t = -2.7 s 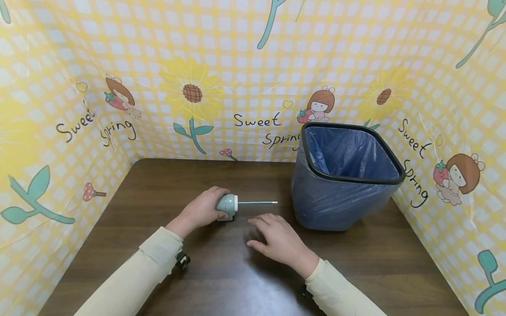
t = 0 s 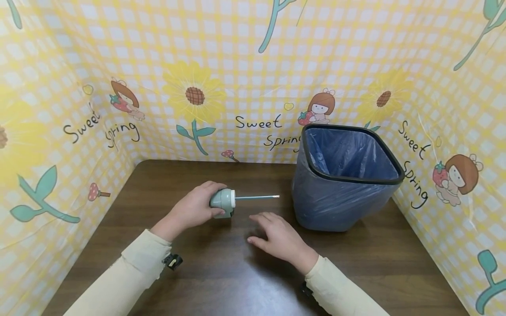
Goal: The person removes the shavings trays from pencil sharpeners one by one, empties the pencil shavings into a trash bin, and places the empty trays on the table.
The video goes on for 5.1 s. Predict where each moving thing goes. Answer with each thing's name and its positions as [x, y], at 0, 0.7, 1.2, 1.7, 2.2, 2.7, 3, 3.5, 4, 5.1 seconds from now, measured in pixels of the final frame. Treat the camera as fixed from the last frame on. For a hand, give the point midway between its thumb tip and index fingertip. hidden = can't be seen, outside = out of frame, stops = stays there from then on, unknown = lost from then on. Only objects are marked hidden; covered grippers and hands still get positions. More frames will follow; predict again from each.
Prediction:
mint-green pencil sharpener with a blue pencil in it: [223, 201] [225, 200] [226, 200] [228, 201] [229, 203] [232, 205] stops
left hand: [219, 199] [221, 198] [222, 198] [223, 199] [224, 201] [227, 203] stops
right hand: [241, 227] [239, 220] [238, 217] [238, 213] [234, 213] [233, 212] stops

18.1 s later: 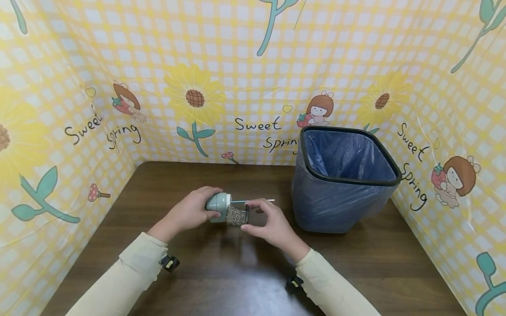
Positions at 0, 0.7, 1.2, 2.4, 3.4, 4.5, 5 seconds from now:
mint-green pencil sharpener with a blue pencil in it: [218, 205] [220, 209] [220, 212] [219, 215] stops
left hand: [215, 201] [216, 206] [217, 208] [216, 212] stops

